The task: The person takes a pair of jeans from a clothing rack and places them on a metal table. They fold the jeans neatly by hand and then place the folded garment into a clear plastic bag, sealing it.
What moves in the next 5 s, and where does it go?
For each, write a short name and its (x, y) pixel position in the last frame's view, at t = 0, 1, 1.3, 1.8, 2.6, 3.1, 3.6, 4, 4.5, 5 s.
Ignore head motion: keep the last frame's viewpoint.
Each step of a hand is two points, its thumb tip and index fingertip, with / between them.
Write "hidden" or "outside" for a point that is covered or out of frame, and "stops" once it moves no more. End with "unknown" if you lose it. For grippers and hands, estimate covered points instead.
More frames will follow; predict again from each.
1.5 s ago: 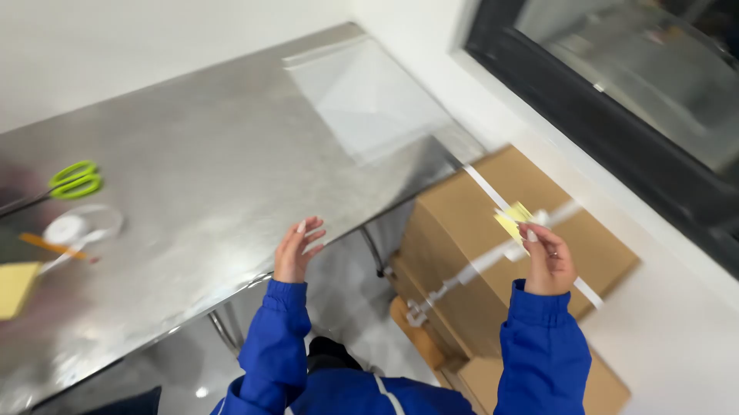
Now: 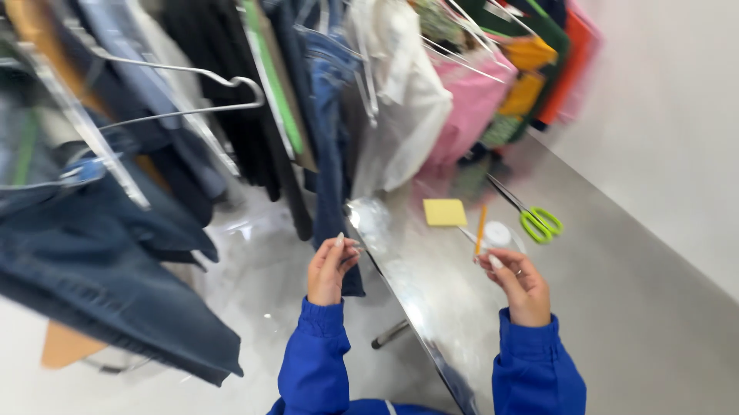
light blue jeans with brown patch: (133, 225) (133, 225) (133, 225) (133, 225) (178, 219) (199, 218) (239, 304) (287, 372) (325, 370) (352, 399)
left hand: (340, 240)/(350, 243) (290, 259)/(303, 259) (211, 251)/(207, 246) (74, 251)/(47, 258) (148, 247)/(152, 265) (190, 259)/(180, 246) (244, 276)/(242, 283) (251, 331)/(251, 334) (288, 368)/(306, 339) outside
right hand: (495, 264)/(492, 252) (360, 239)/(355, 233) (283, 245)/(277, 240) (173, 267)/(166, 258) (78, 217)/(93, 177) (144, 241)/(161, 242) (207, 248)/(223, 256) (286, 328)/(282, 277) (377, 355)/(390, 327) outside

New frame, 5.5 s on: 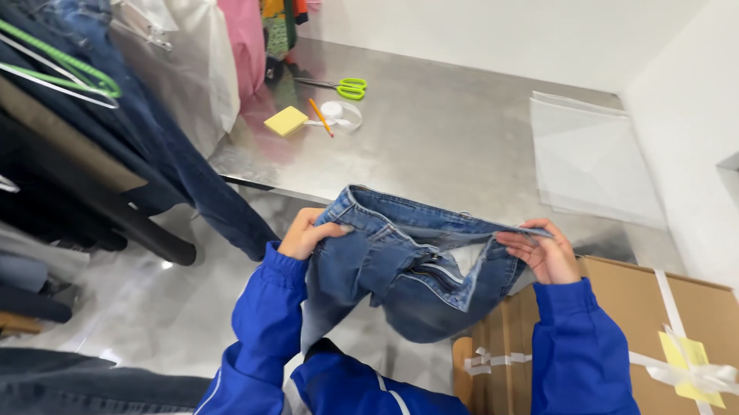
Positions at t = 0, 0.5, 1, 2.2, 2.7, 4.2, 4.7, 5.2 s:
light blue jeans with brown patch: (398, 267) (425, 244) (390, 246) (436, 272) (429, 263) (418, 300) (414, 308) (413, 308)
left hand: (350, 231)/(347, 233) (373, 191)/(371, 199) (380, 202)/(380, 208) (399, 217)/(394, 212) (438, 259)/(428, 266) (436, 267)/(417, 256) (435, 269)/(412, 259) (431, 264)/(413, 260)
right hand: (530, 232)/(521, 226) (503, 254)/(512, 228) (461, 266)/(463, 258) (471, 238)/(462, 253) (447, 242)/(448, 242) (440, 261)/(457, 253) (474, 248)/(464, 263) (434, 262)/(435, 240)

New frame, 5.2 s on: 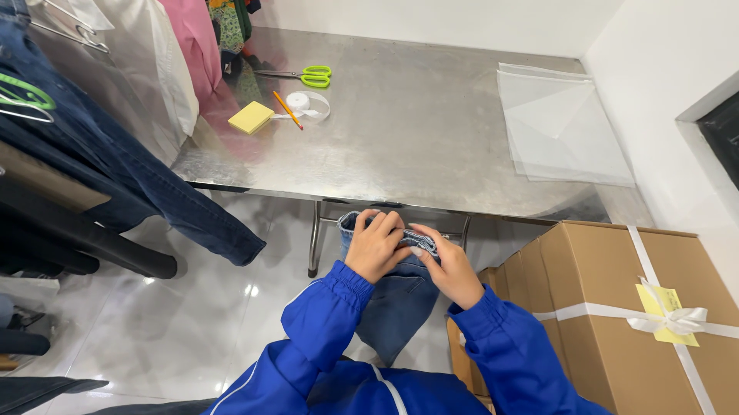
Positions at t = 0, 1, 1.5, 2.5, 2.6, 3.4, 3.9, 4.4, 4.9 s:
light blue jeans with brown patch: (398, 294) (400, 278) (408, 237) (421, 254) (416, 257) (412, 254) (407, 251) (386, 245) (371, 241)
left hand: (413, 247)/(394, 246) (394, 217)/(386, 184) (340, 245)/(339, 273) (362, 240)/(365, 285) (366, 237)/(364, 274) (343, 257)/(342, 235) (342, 244)/(336, 238) (338, 246)/(336, 228) (346, 256)/(336, 245)
right hand: (414, 245)/(413, 223) (435, 239)/(441, 218) (481, 203)/(487, 191) (512, 197)/(527, 184) (508, 200)/(526, 187) (502, 230)/(505, 213) (506, 212)/(530, 214) (482, 197)/(485, 184) (410, 186)/(398, 180)

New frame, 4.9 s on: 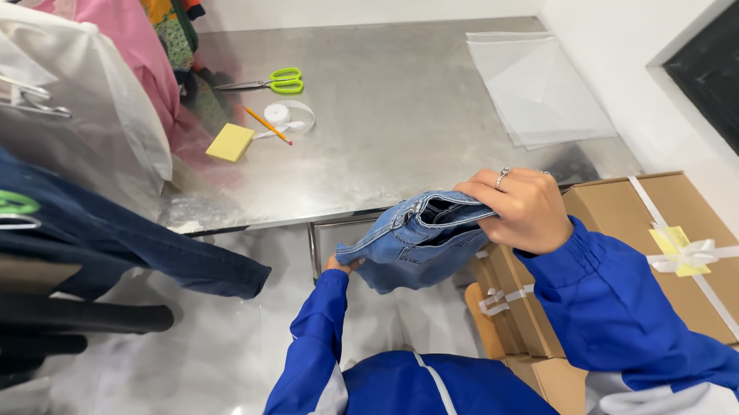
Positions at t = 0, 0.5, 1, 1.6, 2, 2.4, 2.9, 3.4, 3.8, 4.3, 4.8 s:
light blue jeans with brown patch: (410, 248) (400, 245) (390, 191) (448, 132) (463, 107) (463, 110) (458, 106) stops
left hand: (366, 261)/(351, 251) (342, 263)/(333, 258) (308, 175)/(298, 184) (390, 99)/(375, 105) (410, 74)/(393, 79) (425, 80)/(410, 84) (416, 96)/(400, 81) (480, 114)/(463, 102) (474, 105)/(459, 99) (331, 163)/(320, 166) (338, 153)/(322, 172)
right hand: (474, 195)/(463, 193) (486, 176)/(497, 157) (553, 140)/(568, 149) (555, 107)/(571, 109) (562, 91)/(576, 96) (558, 105)/(573, 109) (553, 92)/(575, 76) (520, 106)/(539, 83) (513, 110)/(533, 91) (413, 140)/(411, 124) (418, 155)/(418, 124)

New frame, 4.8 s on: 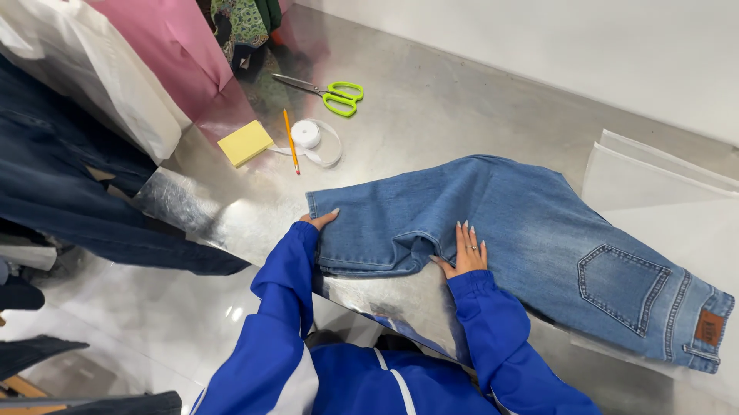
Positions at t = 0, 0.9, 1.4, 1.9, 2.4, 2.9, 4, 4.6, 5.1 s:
light blue jeans with brown patch: (506, 231) (473, 204) (471, 206) (471, 207) (469, 204) (531, 230) (527, 219) (525, 227) (522, 214)
left hand: (342, 210)/(325, 213) (324, 110)/(310, 107) (332, 130)/(325, 128) (327, 128)/(323, 123) (328, 122)/(315, 109) (458, 189)/(455, 175) (407, 203)/(395, 187) (331, 199)/(333, 206) (370, 193)/(356, 190)
right hand: (433, 256)/(456, 222) (414, 233)/(427, 215) (401, 226)/(393, 221) (385, 197)/(405, 181) (489, 231)/(520, 230) (459, 177)/(460, 175) (435, 145)/(448, 128) (427, 200)/(438, 190) (372, 180)/(373, 159)

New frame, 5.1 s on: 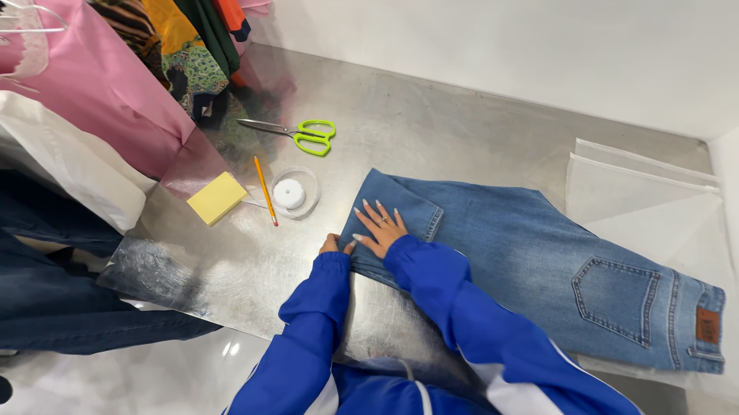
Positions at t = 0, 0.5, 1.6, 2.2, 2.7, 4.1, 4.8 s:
light blue jeans with brown patch: (514, 254) (521, 260) (561, 272) (560, 278) (547, 281) (462, 246) (478, 242)
left hand: (355, 242)/(341, 239) (356, 245)/(341, 245) (503, 324)/(504, 298) (485, 282)/(473, 251) (436, 241)/(419, 239) (439, 207)/(422, 195) (450, 218)/(436, 194)
right hand: (356, 236)/(354, 211) (368, 212)/(382, 187) (515, 259)/(525, 254) (501, 263)/(525, 256) (497, 255)/(506, 233) (491, 229)/(477, 222) (476, 237)/(481, 232)

